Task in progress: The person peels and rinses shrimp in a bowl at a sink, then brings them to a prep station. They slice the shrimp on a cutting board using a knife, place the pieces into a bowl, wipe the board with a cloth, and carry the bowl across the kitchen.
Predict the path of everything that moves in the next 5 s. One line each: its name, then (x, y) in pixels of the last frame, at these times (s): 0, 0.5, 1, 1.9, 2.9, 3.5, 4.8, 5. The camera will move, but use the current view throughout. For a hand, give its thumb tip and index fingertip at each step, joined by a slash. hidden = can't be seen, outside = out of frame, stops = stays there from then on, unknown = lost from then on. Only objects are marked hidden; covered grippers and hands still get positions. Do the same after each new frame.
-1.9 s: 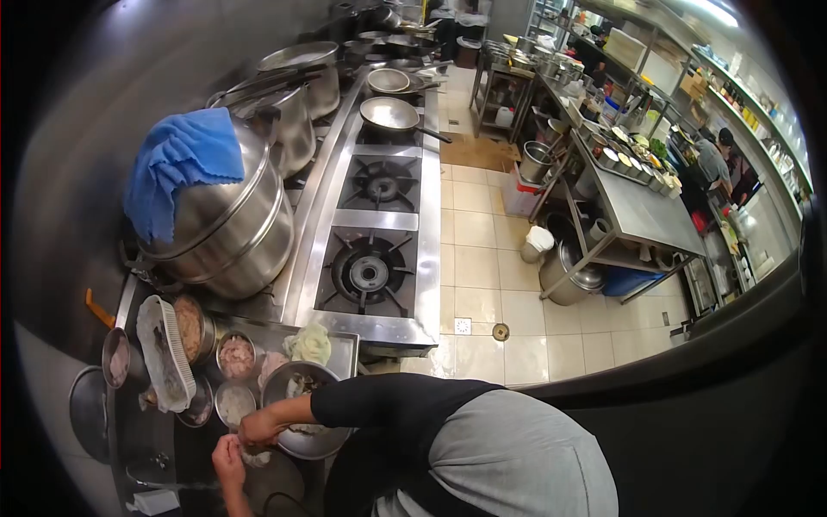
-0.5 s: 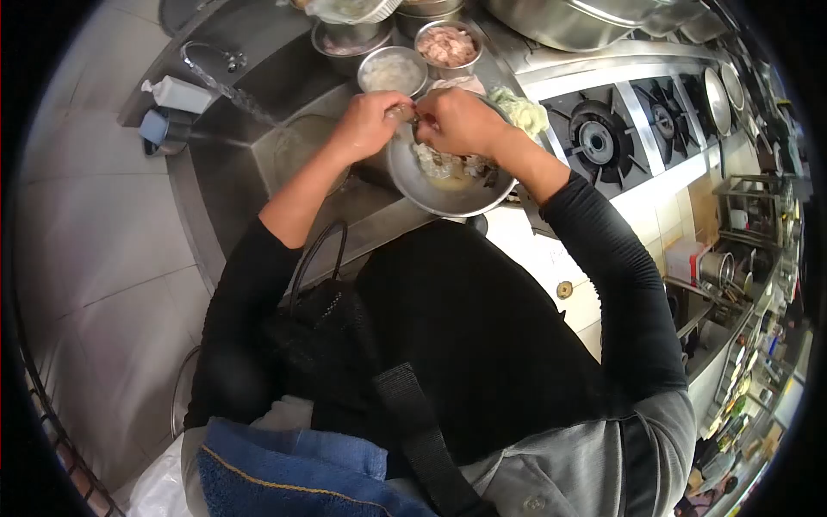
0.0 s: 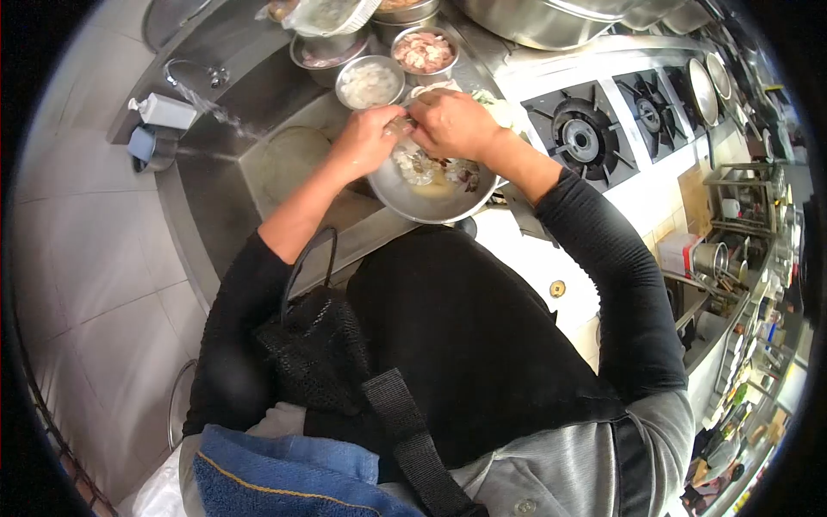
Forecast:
raw shrimp: (403, 125) (403, 142) (397, 120) (449, 186) hidden hidden hidden hidden
raw shrimp: hidden hidden hidden hidden (411, 140) (416, 127) (440, 137) (432, 143)
left hand: (407, 127)/(404, 113) (405, 151)/(404, 139) (381, 124)/(391, 112) (385, 117)/(393, 122) (424, 157)/(412, 128) (425, 137)/(406, 127) (437, 132)/(438, 131) (434, 129)/(437, 134)
right hand: (413, 129)/(418, 116) (421, 131)/(434, 145) (397, 125)/(402, 123) (442, 178)/(467, 181) (411, 130)/(409, 147) (440, 107)/(421, 130) (441, 142)/(439, 162) (441, 149)/(442, 149)

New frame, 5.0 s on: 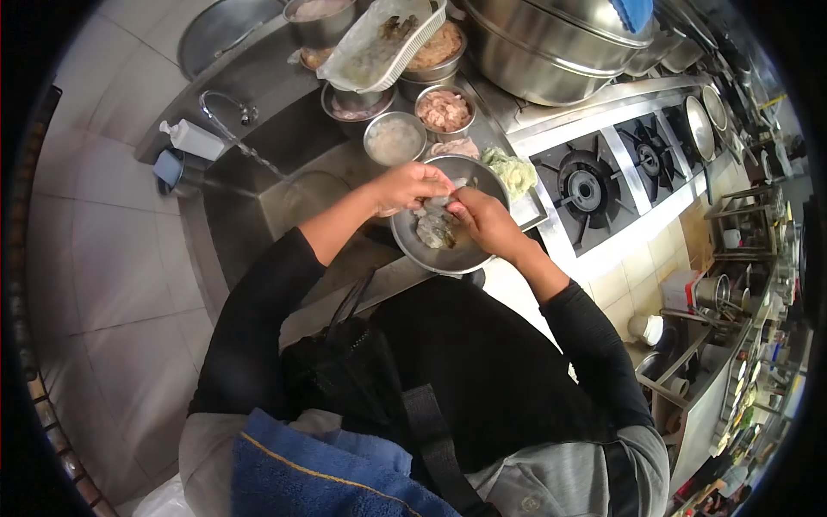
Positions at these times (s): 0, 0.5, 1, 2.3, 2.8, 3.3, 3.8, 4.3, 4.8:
raw shrimp: (445, 202) (448, 191) (453, 191) (437, 172) hidden hidden hidden hidden hidden
raw shrimp: hidden hidden hidden hidden hidden hidden (432, 176) (438, 192) (453, 190)
left hand: (447, 189)/(449, 192) (452, 198)/(458, 209) (447, 196)/(454, 187) (429, 169)/(433, 165) (431, 207)/(418, 202) (434, 204)/(429, 197) (428, 181)/(427, 176) (449, 200)/(447, 188) (459, 214)/(450, 192)
right hand: (453, 208)/(454, 207) (473, 201)/(462, 191) (462, 201)/(463, 200) (446, 185)/(448, 179) (472, 215)/(464, 217) (448, 206)/(447, 200) (432, 188)/(439, 183) (450, 185)/(451, 214) (457, 186)/(450, 203)

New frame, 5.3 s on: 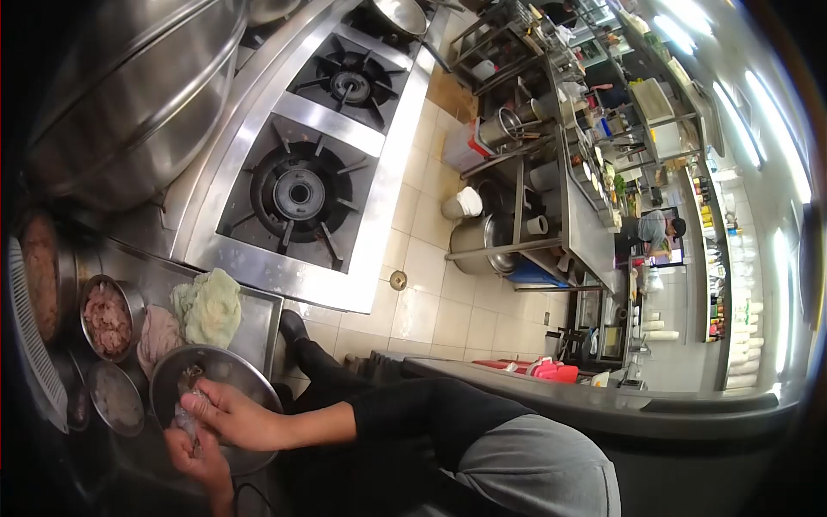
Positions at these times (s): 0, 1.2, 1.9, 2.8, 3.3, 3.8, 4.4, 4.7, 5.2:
raw shrimp: (189, 416) (222, 447) (224, 465) (211, 436) hidden hidden hidden hidden hidden
raw shrimp: hidden hidden hidden hidden hidden (220, 417) (188, 404) (174, 410) (171, 409)
handful of shrimp shells: hidden hidden (233, 482) (223, 480) (210, 473) (196, 465) hidden hidden hidden
left hand: (197, 423)/(191, 444) (213, 443)/(209, 433) (207, 459)/(208, 447) (193, 462)/(194, 458) (154, 488)/(140, 474) (205, 460)/(192, 434) (192, 423)/(176, 401) (188, 430)/(176, 409) (165, 431)/(166, 412)
right hand: (186, 398)/(195, 413) (227, 441)/(246, 443) (240, 459)/(229, 445) (255, 453)/(244, 447) (259, 426)/(249, 419) (227, 429)/(222, 419) (205, 419)/(197, 401) (187, 420)/(184, 403) (179, 422)/(175, 411)

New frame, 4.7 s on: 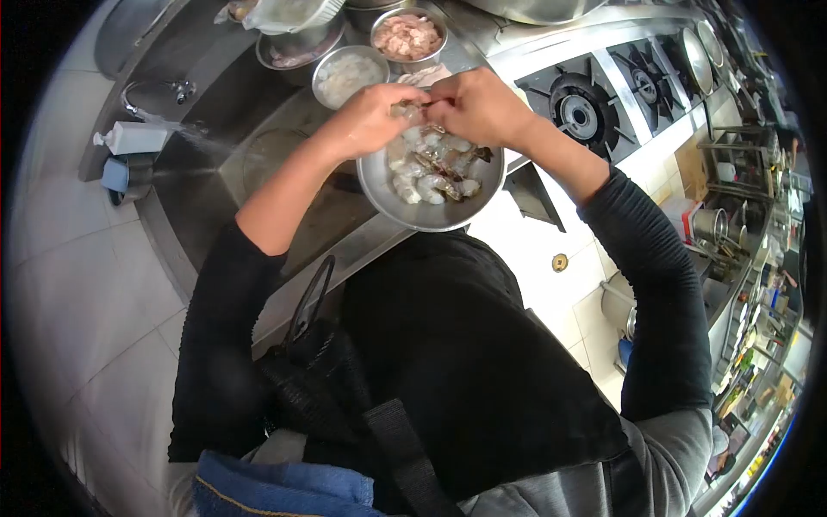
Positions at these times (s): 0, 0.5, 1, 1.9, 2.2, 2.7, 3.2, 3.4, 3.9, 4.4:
large steel mixing bowl: (432, 162) (432, 162) (432, 162) (432, 162) (432, 162) (432, 162) (432, 162) (432, 162) (432, 162) (358, 140)
raw shrimp: (416, 110) (415, 107) (409, 127) hidden hidden hidden hidden hidden hidden hidden
handful of shrimp shells: hidden hidden hidden (340, 161) (321, 238) (400, 356) hidden hidden hidden hidden
left hand: (424, 121)/(427, 106) (407, 101)/(415, 100) (391, 172)/(386, 167) (359, 143)/(361, 136) (327, 215)/(325, 210) (384, 350)/(389, 349) (377, 370)/(381, 366) (325, 353)/(331, 345) (179, 116)/(187, 111) (189, 99)/(196, 95)
right hand: (435, 114)/(441, 108) (422, 112)/(423, 107) (445, 158)/(440, 156) (460, 145)/(458, 140) (447, 168)/(432, 161) (384, 136)/(362, 126) (364, 113)/(350, 115) (289, 110)/(286, 104) (434, 86)/(453, 72) (446, 126)/(448, 104)

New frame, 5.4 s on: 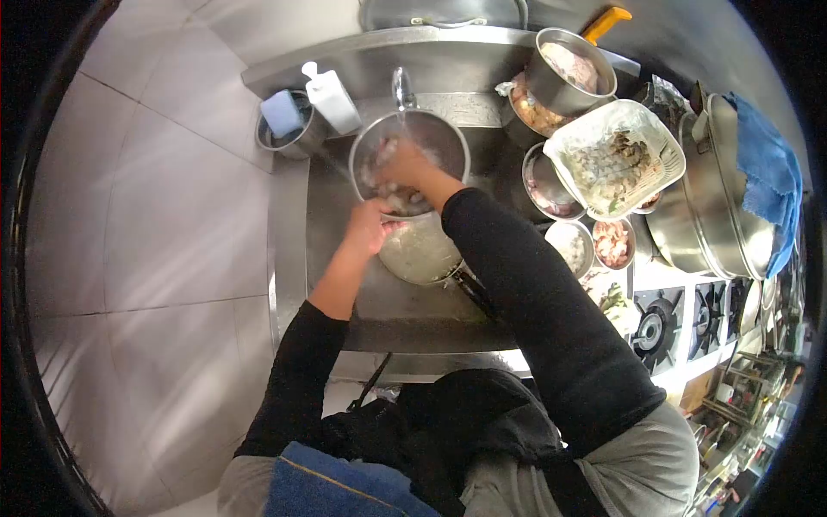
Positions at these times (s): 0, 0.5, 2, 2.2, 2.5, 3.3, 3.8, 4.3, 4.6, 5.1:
large steel mixing bowl: (410, 164) (408, 175) (448, 151) (468, 163) (440, 173) (453, 177) (460, 179) (463, 157) (456, 164) (479, 185)
left hand: (385, 203)/(387, 202) (366, 190)/(362, 184) (503, 167)/(472, 134) (482, 175)/(482, 147) (443, 149)/(442, 134) (444, 130)/(451, 142) (450, 197)/(439, 151) (518, 174)/(481, 131) (540, 191)/(502, 147) (522, 221)/(505, 173)
right hand: (373, 173)/(395, 138) (448, 183)/(446, 186) (491, 199)/(474, 133) (514, 195)/(529, 144) (471, 208)/(481, 182) (484, 215)/(494, 189) (489, 220)/(512, 183) (510, 205)/(505, 144) (502, 208)/(466, 156) (521, 242)/(533, 187)

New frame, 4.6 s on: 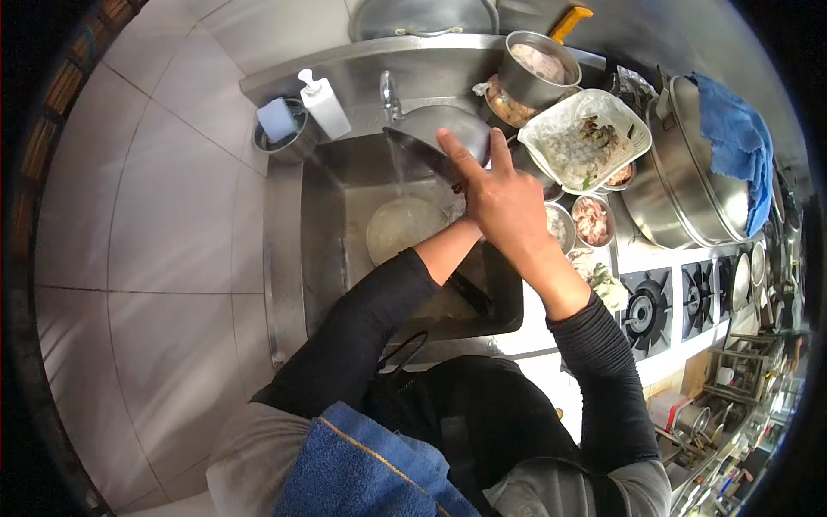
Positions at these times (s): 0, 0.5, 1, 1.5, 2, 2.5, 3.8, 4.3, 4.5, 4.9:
large steel mixing bowl: (439, 145) (460, 161) (547, 314) (573, 312) (573, 312) (573, 312) (570, 330) (653, 383) (669, 394) (695, 412)
left hand: (516, 171)/(479, 135) (503, 200)/(484, 158) (421, 131)/(431, 137) (397, 142)/(422, 110) (398, 184)/(399, 184) (398, 141)/(408, 111) (543, 327)/(540, 312) unknown
right hand: (482, 179)/(447, 133) (501, 208)/(507, 157) (575, 347)/(581, 336) (606, 367)/(599, 367) (435, 207)/(422, 203) (407, 229)/(412, 211) (624, 409)/(628, 402) unknown

